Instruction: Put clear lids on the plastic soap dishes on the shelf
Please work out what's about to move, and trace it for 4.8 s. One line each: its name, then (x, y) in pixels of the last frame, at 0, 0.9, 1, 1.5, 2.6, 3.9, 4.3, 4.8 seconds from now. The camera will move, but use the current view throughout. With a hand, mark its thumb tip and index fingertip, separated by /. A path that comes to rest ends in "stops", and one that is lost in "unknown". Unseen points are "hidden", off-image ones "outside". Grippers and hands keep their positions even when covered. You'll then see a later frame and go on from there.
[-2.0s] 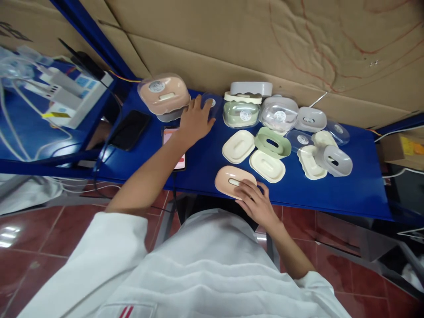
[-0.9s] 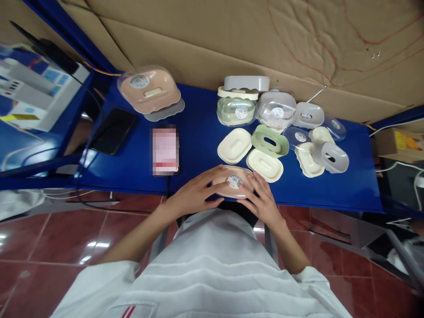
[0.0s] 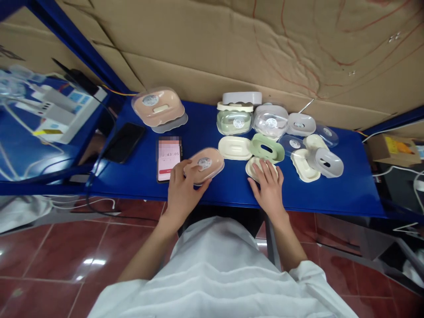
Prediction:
peach soap dish: (205, 165) (191, 122) stops
clear lid with sticker: (205, 163) (191, 121) stops
cream soap dish base: (261, 169) (234, 187) (234, 188) (235, 186) hidden hidden hidden hidden
green soap dish: (267, 148) (265, 156) (268, 165) (263, 169) (225, 177) (229, 181) (215, 166) (209, 149)
clear lid with sticker: (292, 145) (292, 145) (292, 145) (292, 145) (288, 145) (229, 179) (215, 165) (209, 147)
cream soap dish base: (235, 148) (235, 148) (235, 148) (235, 148) (235, 148) (235, 148) (235, 148) (245, 161)
left hand: (208, 179)/(202, 168) (221, 199)/(223, 198) (220, 199)/(222, 198) (222, 197)/(227, 192) (217, 191)/(220, 184) (220, 196)/(220, 178) (206, 181)/(205, 166) (212, 164)/(215, 151)
right hand: (250, 181)/(251, 165) (280, 168)/(275, 163) (288, 169)/(281, 162) (264, 189)/(262, 176) (287, 155)/(290, 144) (238, 196)/(222, 189) (236, 179)/(227, 166) (250, 185)/(248, 170)

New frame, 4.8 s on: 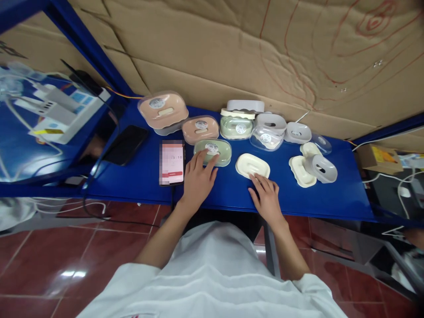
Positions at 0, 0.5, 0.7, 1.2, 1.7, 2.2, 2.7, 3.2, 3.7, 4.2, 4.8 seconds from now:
cream soap dish base: (252, 166) (244, 172) (239, 176) (229, 174) (230, 184) hidden hidden hidden hidden hidden hidden
clear lid with sticker: (266, 139) (266, 139) (267, 138) (265, 154) (262, 157) (262, 157) (263, 156) (255, 158) (255, 162) (230, 182) (224, 154)
grey soap dish: (270, 124) (270, 124) (270, 124) (270, 124) (267, 141) (228, 180) (232, 180) (235, 181) (233, 183) (231, 184) (224, 157)
left hand: (216, 168)/(219, 155) (233, 186)/(240, 175) (230, 194)/(237, 187) (221, 190)/(225, 184) (220, 197)/(227, 189) (217, 195)/(224, 189) (223, 194)/(227, 188) (222, 195)/(228, 183) (223, 197)/(225, 186) (223, 197)/(223, 176) (207, 189)/(201, 175)
right hand: (251, 189)/(249, 174) (269, 162)/(270, 145) (265, 150)/(272, 133) (273, 160)/(273, 152) (267, 156)/(263, 149) (231, 198)/(222, 191) (270, 149)/(273, 136) (262, 185)/(258, 172) (257, 178)/(264, 168) (238, 200)/(232, 190) (228, 176)/(226, 157)

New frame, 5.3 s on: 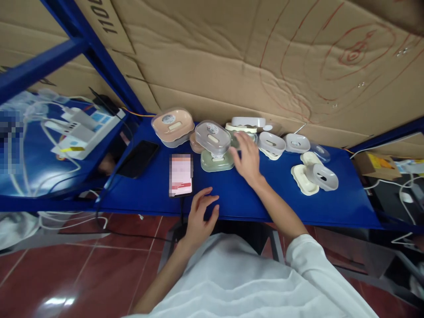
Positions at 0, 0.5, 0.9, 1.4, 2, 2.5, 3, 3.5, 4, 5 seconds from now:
grey soap dish: (272, 142) (259, 178) (244, 181) (256, 169) (248, 184) (246, 185) (246, 188) (244, 186) (246, 187) (219, 184)
cream soap dish base: (270, 154) (270, 154) (274, 169) (261, 180) hidden hidden hidden hidden hidden hidden
clear lid with sticker: (268, 126) (268, 126) (268, 126) (268, 126) (268, 126) (271, 153) (267, 166) (243, 184) (245, 186) (218, 183)
cream soap dish base: (304, 180) (304, 180) (304, 180) (304, 180) (304, 180) (304, 180) (304, 180) (304, 180) (304, 180) (283, 178)
left hand: (215, 205)/(218, 198) (242, 204)/(249, 193) (237, 198)/(241, 192) (246, 180)/(251, 178) (237, 196)/(243, 192) (236, 199)/(241, 194) (236, 199)/(239, 188) (235, 199)/(236, 179) (237, 200)/(239, 183) (232, 207)/(242, 198)
right hand: (233, 149)/(235, 132) (259, 191)/(253, 185) (275, 184)/(275, 171) (258, 190)/(260, 175) (273, 165)/(267, 154) (274, 162)/(272, 155) (271, 179)/(269, 167) (248, 202)/(243, 188) (252, 202)/(252, 189) (283, 193)/(283, 182)

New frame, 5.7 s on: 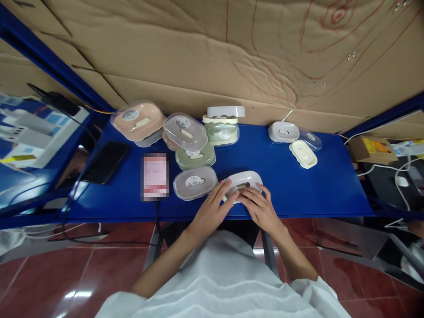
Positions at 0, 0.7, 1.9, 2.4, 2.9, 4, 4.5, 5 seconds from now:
grey soap dish: (242, 185) (236, 194) (236, 193) (240, 191) (258, 136) stops
clear lid with sticker: (311, 141) (311, 141) (236, 191) (240, 189) (259, 133) stops
cream soap dish base: (303, 154) (298, 159) (295, 159) (295, 159) (293, 155) (238, 188) (236, 197) hidden
grey soap dish: (284, 132) (284, 132) (284, 132) (284, 132) (284, 132) (284, 132) (274, 167) (236, 194)
left hand: (229, 204)/(237, 193) (227, 209)/(230, 199) (229, 208)/(226, 187) (231, 207)/(231, 186) (230, 206)/(235, 191) (236, 205)/(247, 197) (230, 210)/(236, 199) (227, 209)/(233, 197)
right hand: (247, 203)/(236, 197) (290, 167)/(296, 158) (245, 208)/(242, 193) (249, 205)/(248, 191) (280, 160)/(292, 145) (281, 166)/(277, 153) (278, 180)/(274, 174) (245, 211)/(234, 205)

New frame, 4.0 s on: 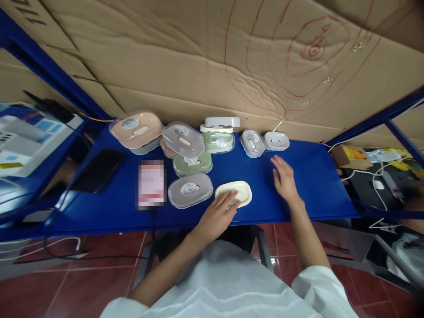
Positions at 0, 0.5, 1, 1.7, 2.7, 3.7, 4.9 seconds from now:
cream soap dish base: (235, 193) (233, 202) hidden hidden hidden hidden hidden
grey soap dish: (276, 140) (267, 173) (233, 200) (234, 199) (244, 197) (262, 179) (282, 156)
clear lid with sticker: hidden (273, 143) (273, 143) (274, 145) (246, 196) (263, 178) (283, 154)
grey soap dish: (222, 122) (222, 122) (222, 122) (222, 122) (222, 122) (222, 122) (234, 196)
left hand: (233, 211)/(243, 203) (227, 216)/(233, 205) (224, 215)/(230, 203) (226, 216)/(230, 203) (235, 210)/(236, 187) (234, 212)/(236, 188) (229, 215)/(238, 209)
right hand: (274, 172)/(270, 160) (271, 185)/(268, 180) (242, 216)/(231, 211) (274, 159)/(274, 147) (250, 212)/(243, 203) (265, 192)/(265, 178) (237, 157)/(233, 147)

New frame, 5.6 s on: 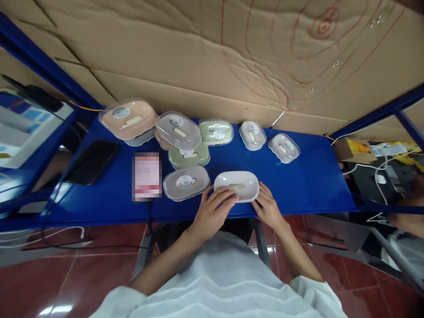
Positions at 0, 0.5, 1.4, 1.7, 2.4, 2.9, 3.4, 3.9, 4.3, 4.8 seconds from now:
grey soap dish: (237, 185) (240, 186) (240, 183) (238, 183) (239, 185) (243, 185) (271, 161) stops
clear lid with sticker: (217, 133) (217, 133) (216, 132) (230, 133) (239, 182) (244, 182) (272, 159) stops
green soap dish: (216, 133) (216, 133) (216, 133) (216, 133) (216, 133) (216, 133) (212, 130) (231, 159) (236, 174) (236, 161)
cream soap dish base: hidden hidden hidden hidden (217, 140) (217, 140) (211, 141) (227, 168) (232, 182) (238, 192)
left hand: (230, 204)/(240, 200) (234, 203)/(245, 196) (228, 206)/(237, 197) (226, 205)/(235, 197) (233, 201)/(233, 180) (232, 202)/(234, 181) (226, 204)/(231, 192) (228, 206)/(235, 194) (232, 202)/(236, 188) (230, 206)/(233, 202)
right hand: (254, 200)/(247, 194) (249, 201)/(242, 191) (231, 149)/(223, 130) (232, 152)/(233, 127) (249, 199)/(240, 187) (250, 199)/(244, 186) (222, 146)/(217, 136) (239, 167)/(238, 164) (247, 179)/(244, 177) (243, 171)/(238, 170)

